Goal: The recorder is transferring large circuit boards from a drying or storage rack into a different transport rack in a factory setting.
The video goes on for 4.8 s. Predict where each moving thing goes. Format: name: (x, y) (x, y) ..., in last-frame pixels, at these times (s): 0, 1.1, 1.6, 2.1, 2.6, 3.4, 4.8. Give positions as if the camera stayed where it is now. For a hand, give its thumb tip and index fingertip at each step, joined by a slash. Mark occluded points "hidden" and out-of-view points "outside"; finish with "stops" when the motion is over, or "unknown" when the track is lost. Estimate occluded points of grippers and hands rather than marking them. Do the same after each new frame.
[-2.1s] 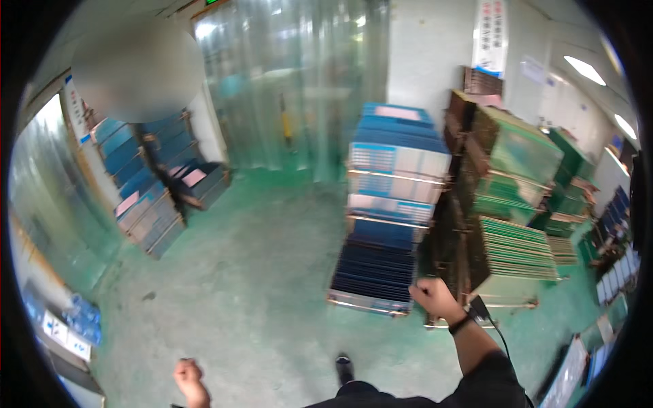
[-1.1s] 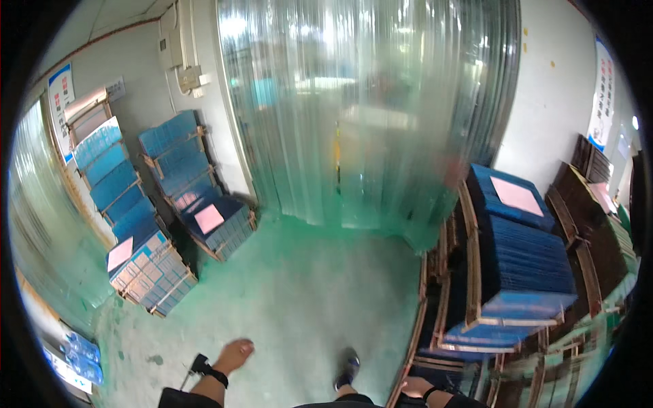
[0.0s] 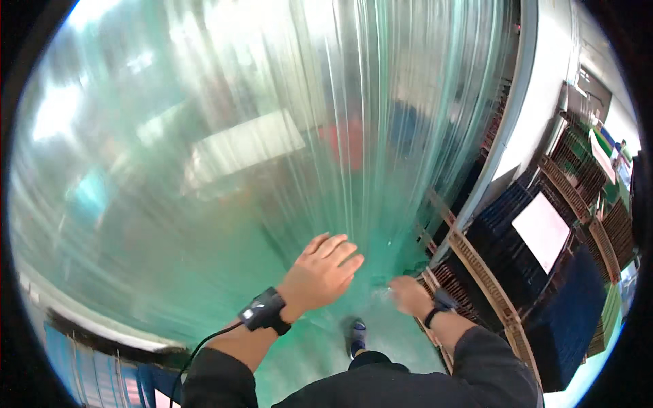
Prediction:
clear plastic strip curtain: (296, 163) (508, 177) stops
slotted metal rack of blue boards: hidden (394, 142) (394, 142) (394, 142) (392, 144) (393, 128) (413, 131)
left hand: (350, 275)/(358, 258) (210, 132)/(204, 130) (308, 108)/(306, 102) (350, 110)/(353, 105) (370, 117)/(373, 114) (372, 107)/(375, 108) (466, 156)/(470, 158)
right hand: (394, 292)/(391, 282) (420, 243)/(424, 244) (390, 154)/(391, 154) (405, 151)/(417, 153) (404, 144)/(412, 145) (408, 127)/(415, 131) (440, 223)/(440, 223)

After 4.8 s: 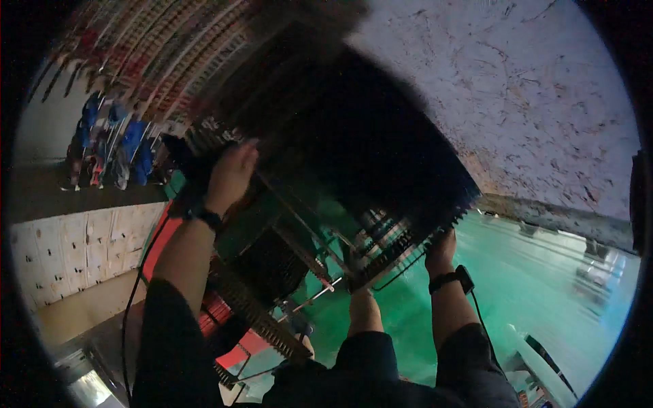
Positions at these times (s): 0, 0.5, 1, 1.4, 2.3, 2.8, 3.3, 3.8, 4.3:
slotted metal rack of blue boards: (357, 173) (356, 182) (396, 285) (383, 407) outside outside outside stops
left hand: (250, 157)/(250, 143) (238, 155)/(243, 151) (186, 297)/(189, 306) outside (490, 391)/(484, 395) (485, 383)/(497, 373) (270, 222)/(268, 203) (262, 210)/(261, 192) (274, 194)/(268, 190)
right hand: (447, 222)/(439, 218) (453, 222)/(447, 220) (496, 327)/(491, 317) outside outside outside unknown

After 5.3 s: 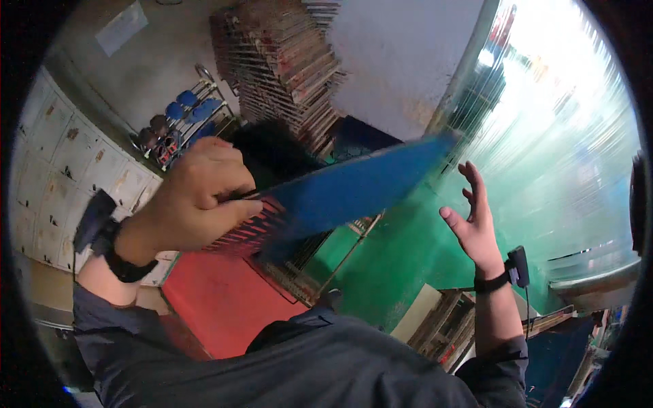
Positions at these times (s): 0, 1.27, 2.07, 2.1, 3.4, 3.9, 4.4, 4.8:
pair of blue circuit boards: (332, 194) (589, 360) (573, 387) (573, 385) (560, 379) (555, 374) (555, 380) (551, 374)
left hand: (251, 205)/(232, 197) (602, 220)/(604, 218) (604, 293)/(605, 296) (602, 295)/(603, 297) (585, 290)/(590, 276) (577, 309)/(586, 302) (577, 311)/(583, 297) (576, 306)/(581, 295)

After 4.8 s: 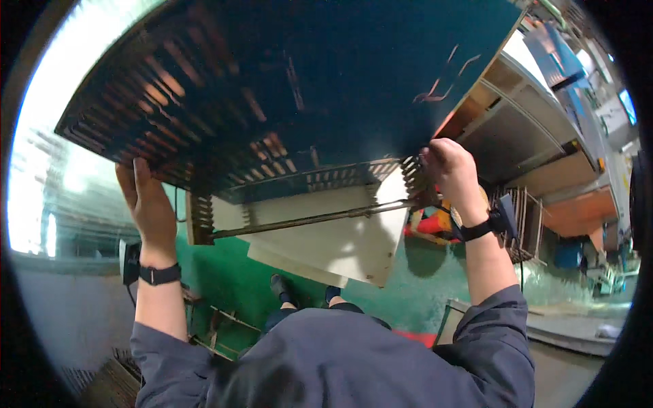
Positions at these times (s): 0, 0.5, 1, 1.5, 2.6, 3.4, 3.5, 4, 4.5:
pair of blue circuit boards: (286, 92) (296, 103) (286, 165) stops
left hand: (137, 163)/(134, 144) (195, 109)/(178, 49) (201, 180)/(188, 134) (210, 391)/(202, 392) (233, 403)/(233, 407) (234, 405)/(233, 407) stops
right hand: (431, 153)/(430, 145) (396, 73)/(412, 13) (389, 341)/(367, 312) outside (217, 329)/(211, 324) (215, 325)/(210, 321) (216, 324)/(211, 319) (228, 343)/(233, 334) (226, 342)/(234, 343)

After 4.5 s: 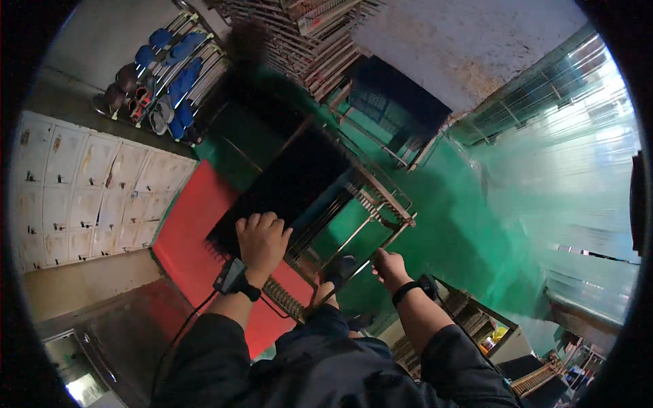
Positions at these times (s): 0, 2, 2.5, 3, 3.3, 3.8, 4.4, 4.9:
pair of blue circuit boards: (298, 202) hidden hidden hidden hidden outside outside hidden

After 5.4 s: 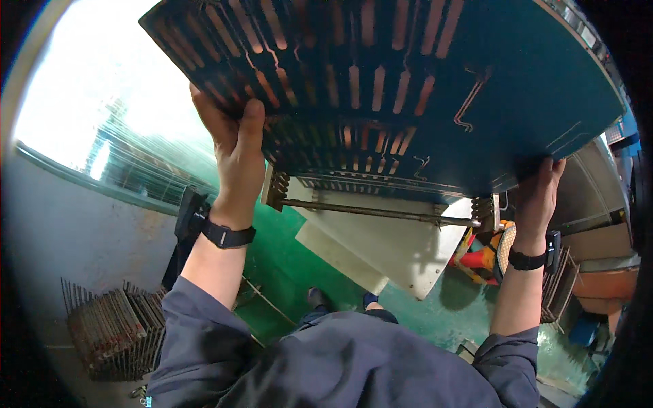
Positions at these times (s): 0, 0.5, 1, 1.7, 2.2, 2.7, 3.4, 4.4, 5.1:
pair of blue circuit boards: (393, 92) (407, 97) (415, 124) (415, 124) (438, 143) (453, 144) (432, 155) (339, 205) (339, 205)
left hand: (257, 99)/(203, 67) (248, 132)/(215, 107) (233, 162)/(212, 136) (168, 189)/(144, 131) (424, 134)/(471, 63) (421, 137)/(477, 70) (431, 155)/(473, 97) (232, 379)/(222, 381) (246, 382)/(229, 383)
right hand: (553, 158)/(552, 135) (548, 174)/(562, 151) (590, 176)/(610, 124) (456, 222)/(468, 161) (418, 225)/(424, 210) (419, 230)/(417, 214) (437, 235)/(438, 229) (307, 280)/(294, 273) (266, 331)/(252, 326)

